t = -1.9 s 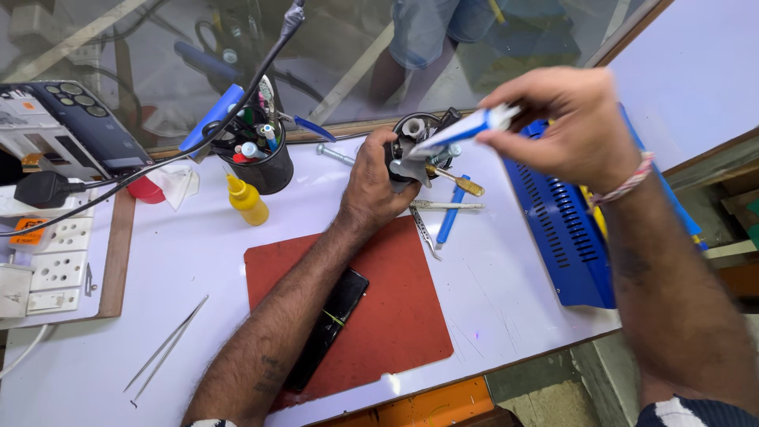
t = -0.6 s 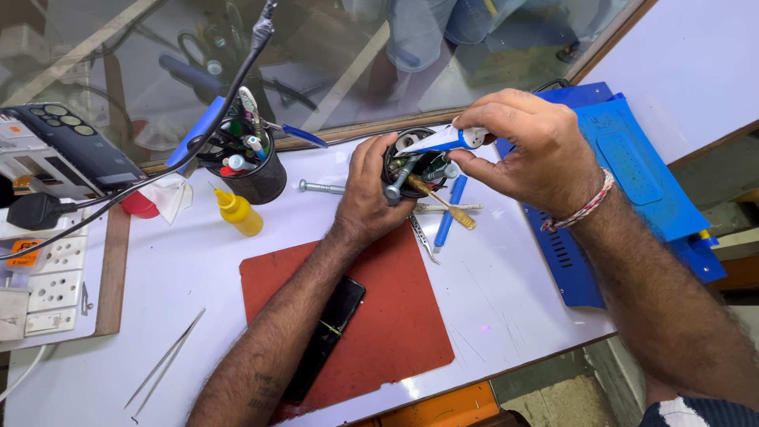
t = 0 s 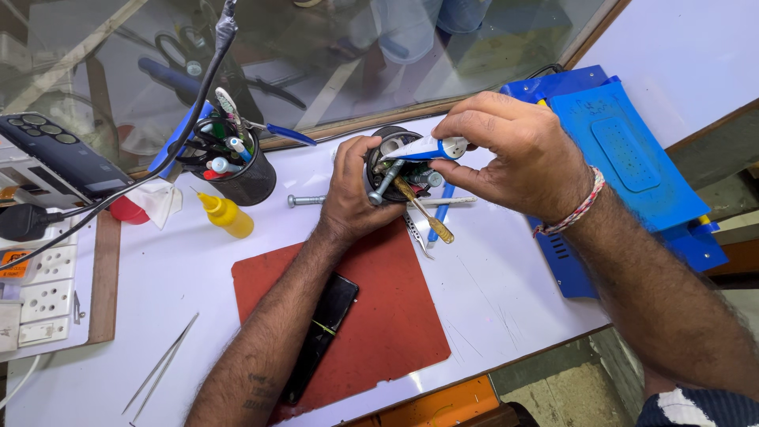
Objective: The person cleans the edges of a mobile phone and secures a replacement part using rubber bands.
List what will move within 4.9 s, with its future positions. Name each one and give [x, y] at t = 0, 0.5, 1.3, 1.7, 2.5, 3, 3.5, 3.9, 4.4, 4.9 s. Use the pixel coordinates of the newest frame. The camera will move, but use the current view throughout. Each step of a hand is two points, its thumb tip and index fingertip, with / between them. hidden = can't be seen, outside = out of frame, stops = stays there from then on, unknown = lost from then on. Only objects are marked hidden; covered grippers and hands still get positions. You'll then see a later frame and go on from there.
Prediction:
blue and white glue tube: [427, 148] [421, 143] [399, 109] stops
black mesh holder with brush and tools: [401, 170] [403, 165] [390, 156] stops
black mesh holder with pens and blue cylinder: [238, 170] [238, 170] [238, 170] [251, 165] [262, 207] [260, 232] [254, 241] [257, 219] [256, 212] [256, 212]
yellow squeeze bottle: [226, 216] [226, 216] [211, 233] [162, 225] [171, 235] [175, 236] [177, 239] [176, 236] [179, 237] [186, 242]
left hand: [406, 200]/[378, 137] [402, 197]/[375, 130] [229, 237]/[153, 229] [179, 240]/[115, 219] [186, 250]/[93, 208] [191, 252]/[115, 210] [196, 244]/[132, 213] [195, 240]/[142, 208] [196, 245]/[149, 213] [246, 376]/[184, 320]
right hand: [435, 165]/[442, 133] [430, 156]/[434, 123] [271, 231]/[282, 166] [195, 208]/[232, 132] [263, 260]/[205, 181] [271, 267]/[197, 219] [277, 271]/[202, 237] [277, 249]/[219, 191] [303, 209]/[274, 146] [399, 217]/[396, 206]

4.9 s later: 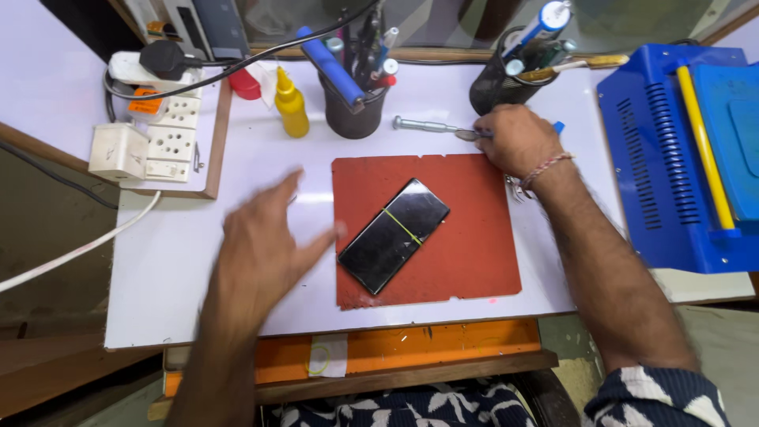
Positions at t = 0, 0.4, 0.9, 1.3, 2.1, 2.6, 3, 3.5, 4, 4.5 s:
black phone with rubber band: [395, 236] [395, 236] [385, 244] [384, 245] [386, 240] [378, 247] [375, 249] [370, 241] [377, 238] [375, 231]
worn white toothbrush: [472, 135] [472, 135] [472, 135] [472, 135] [472, 135] [472, 135] [482, 129] [501, 165] [461, 245] [468, 223]
left hand: [337, 230]/[291, 169] [378, 321]/[328, 253] [376, 306]/[323, 248] [393, 298]/[325, 245] [410, 284]/[352, 219] [399, 294]/[343, 233] [398, 295]/[342, 236] [373, 288]/[319, 229] [375, 303]/[315, 238] [311, 125]/[221, 73]
right hand: [482, 140]/[480, 130] [541, 122]/[532, 114] [447, 198]/[442, 185] [402, 115]/[396, 103] [480, 23]/[471, 12] [603, 86]/[599, 81] [492, 137]/[492, 126] [511, 172]/[504, 142] [456, 235]/[450, 202] [469, 226]/[463, 199]

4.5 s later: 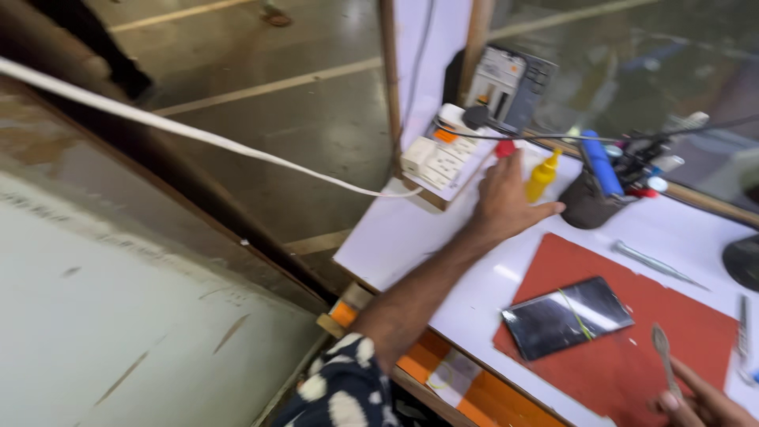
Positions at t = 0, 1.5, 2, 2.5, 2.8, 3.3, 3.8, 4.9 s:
yellow squeeze bottle: [542, 178] [643, 300] [633, 293] [546, 242] [494, 202] [512, 213] stops
black phone with rubber band: [567, 318] [567, 318] [567, 318] [567, 318] [567, 318] [567, 318] [559, 311] [679, 332]
worn white toothbrush: [674, 380] [693, 426] outside outside outside outside outside [705, 340]
left hand: [561, 211]/[517, 150] [624, 290]/[652, 282] [617, 282]/[644, 274] [552, 258]/[554, 229] [505, 219]/[487, 174] [530, 376]/[501, 300] [555, 343]/[544, 274] [731, 365]/[741, 293]
right hand: [666, 387]/[670, 358] [687, 402]/[670, 380] [687, 404]/[672, 381] outside/[710, 402] outside outside outside [707, 355]/[717, 337]

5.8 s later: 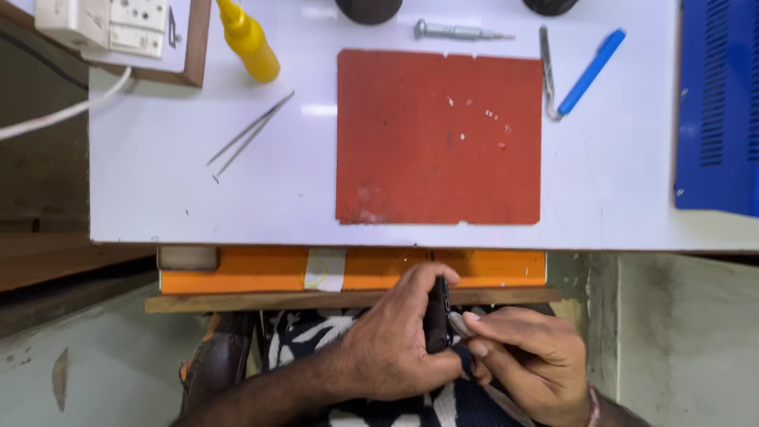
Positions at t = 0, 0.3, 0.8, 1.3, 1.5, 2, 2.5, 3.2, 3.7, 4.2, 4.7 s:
black phone with rubber band: [436, 314] [456, 280] [493, 138] [506, 143] [509, 144] [503, 147] [503, 144] [497, 144] stops
worn white toothbrush: [463, 326] [490, 316] [545, 136] [540, 125] [543, 126] [529, 128] [526, 125] [521, 124] [558, 123] [521, 122] [535, 147]
left hand: [458, 352]/[454, 267] [473, 336]/[484, 254] [516, 156]/[557, 84] [516, 149]/[531, 101] [517, 151]/[528, 115] [529, 153]/[531, 89] [528, 149]/[535, 92] [526, 150]/[533, 86] [516, 142]/[525, 84] [519, 156]/[538, 88] [517, 155]/[533, 95]
right hand: [482, 344]/[472, 316] [508, 332]/[506, 304] [552, 161]/[553, 128] [548, 148]/[549, 113] [549, 149]/[551, 116] [533, 154]/[539, 116] [530, 154]/[534, 116] [529, 150]/[533, 112] [556, 143]/[563, 105] [541, 161]/[541, 117] [545, 177]/[540, 136]

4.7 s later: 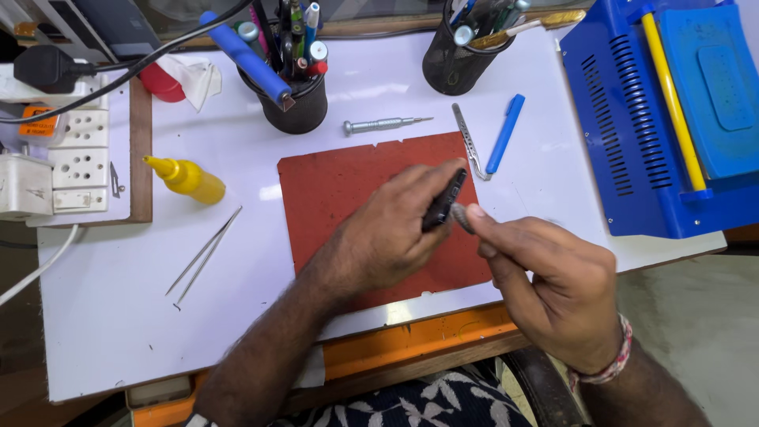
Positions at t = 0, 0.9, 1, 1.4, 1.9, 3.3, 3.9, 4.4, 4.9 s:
black phone with rubber band: [444, 200] [440, 211] [440, 213] [426, 201] [428, 208] [445, 274] [451, 275] stops
worn white toothbrush: [465, 219] [453, 205] [437, 213] [439, 224] [470, 219] [461, 300] [431, 302] [439, 288] [427, 303]
left hand: [455, 220]/[459, 161] [450, 228]/[460, 166] [453, 233]/[462, 169] [439, 222]/[449, 157] [441, 228]/[450, 166] [472, 289]/[479, 224] [476, 292]/[483, 221] stops
right hand: [481, 244]/[466, 212] [486, 231]/[472, 196] [469, 240]/[453, 205] [463, 246]/[447, 210] [485, 246]/[468, 210] [470, 309]/[474, 281] [454, 311]/[448, 292] [457, 309]/[452, 294] [452, 307]/[446, 292]

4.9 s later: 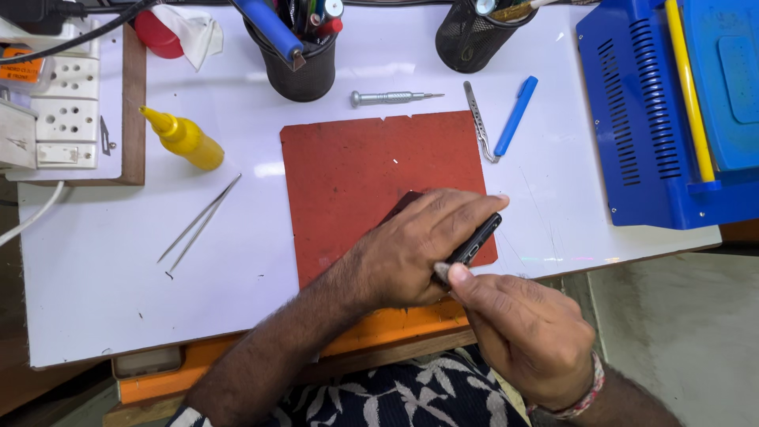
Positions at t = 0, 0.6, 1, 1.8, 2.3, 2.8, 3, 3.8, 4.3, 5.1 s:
black phone with rubber band: [466, 248] [466, 243] [467, 237] [465, 226] [463, 230] [392, 213] [362, 215] [385, 248] [388, 215] [398, 194]
worn white toothbrush: [445, 274] [446, 268] [447, 260] [453, 244] [453, 247] [532, 153] [540, 175] [546, 175] stops
left hand: [490, 265]/[502, 192] [488, 261]/[499, 187] [488, 258]/[499, 183] [483, 252]/[496, 178] [485, 256]/[496, 178] [458, 253]/[462, 167] [417, 247]/[414, 171] [391, 321]/[386, 197] [339, 279]/[327, 178] [390, 196]/[384, 189]
right hand: [466, 282]/[463, 265] [467, 279]/[463, 254] [468, 277]/[460, 250] [470, 277]/[460, 250] [473, 258]/[469, 235] [539, 162]/[538, 141] [511, 156]/[506, 145] [423, 270]/[422, 175] [419, 251]/[392, 165] [406, 227]/[398, 202]

